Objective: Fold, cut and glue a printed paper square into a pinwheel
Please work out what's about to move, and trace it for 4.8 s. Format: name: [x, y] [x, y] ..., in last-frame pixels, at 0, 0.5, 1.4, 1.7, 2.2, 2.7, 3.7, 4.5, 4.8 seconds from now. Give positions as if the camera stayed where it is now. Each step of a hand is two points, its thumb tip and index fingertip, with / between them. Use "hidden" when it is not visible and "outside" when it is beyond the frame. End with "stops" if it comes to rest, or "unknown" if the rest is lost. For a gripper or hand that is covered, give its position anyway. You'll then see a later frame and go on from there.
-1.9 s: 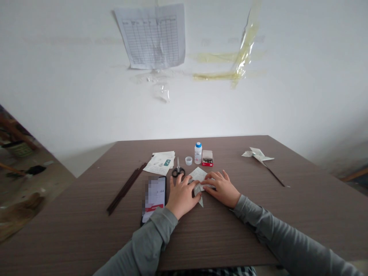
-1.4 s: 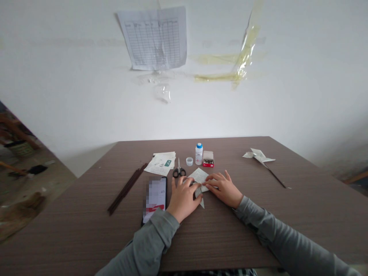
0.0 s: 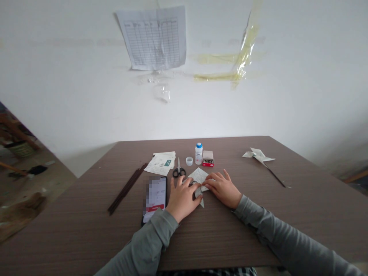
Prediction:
partly folded paper pinwheel: [200, 183] [200, 183] [201, 183] [200, 184] [201, 184] [200, 183] [204, 187] [208, 186] [207, 186]
left hand: [198, 196]/[200, 186] [199, 196]/[200, 185] [200, 197]/[201, 184] [199, 197]/[200, 183] [200, 197]/[201, 184] [199, 196]/[200, 180] [194, 196]/[198, 180] [188, 191]/[192, 176] [188, 191]/[193, 182]
right hand: [206, 184]/[201, 187] [205, 184]/[201, 189] [206, 183]/[201, 188] [206, 183]/[201, 187] [206, 183]/[201, 187] [208, 182]/[199, 180] [213, 186]/[201, 182] [215, 185]/[209, 183] [215, 185]/[211, 183]

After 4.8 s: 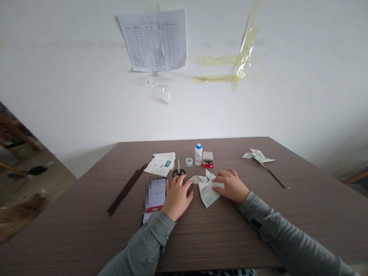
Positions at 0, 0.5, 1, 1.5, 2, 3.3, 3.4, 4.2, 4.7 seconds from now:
glue bottle with blue top: [198, 155] [198, 155] [198, 155] [198, 155] [198, 155] [212, 160] [215, 164] [213, 168] [206, 173]
left hand: [187, 192]/[193, 183] [188, 191]/[192, 183] [188, 191]/[195, 183] [186, 190]/[194, 183] [190, 189]/[193, 180] [193, 196]/[193, 183] [193, 196]/[193, 183] stops
right hand: [214, 186]/[211, 184] [211, 188]/[206, 185] [210, 187]/[204, 184] [211, 179]/[204, 176] [204, 162]/[195, 157] [217, 161]/[205, 154] [220, 163]/[211, 156] [206, 171]/[211, 174] [200, 178]/[208, 180]

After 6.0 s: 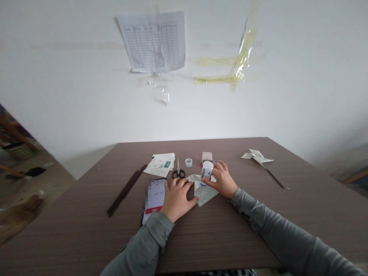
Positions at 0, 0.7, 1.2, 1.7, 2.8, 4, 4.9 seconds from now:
glue bottle with blue top: [206, 172] [205, 173] [215, 166] [217, 168] [217, 164] [217, 164] [197, 155]
right hand: [201, 178]/[207, 180] [201, 178]/[207, 180] [205, 171]/[207, 169] [211, 169]/[208, 161] [217, 165]/[218, 168] [213, 164]/[218, 162] [195, 155]/[197, 153]

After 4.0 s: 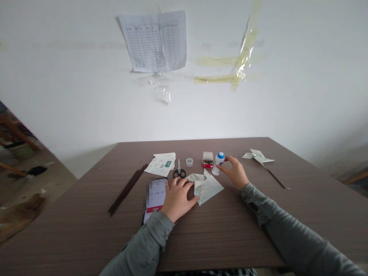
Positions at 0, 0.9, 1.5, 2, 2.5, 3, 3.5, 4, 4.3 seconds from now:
glue bottle with blue top: [219, 163] [199, 154] stops
right hand: [214, 163]/[220, 162] [197, 155]/[199, 152] [198, 158]/[197, 152] [205, 177]/[204, 176] [203, 197]/[201, 194] [204, 195]/[200, 193] [202, 198]/[200, 192] [207, 192]/[200, 191] [209, 192]/[201, 195]

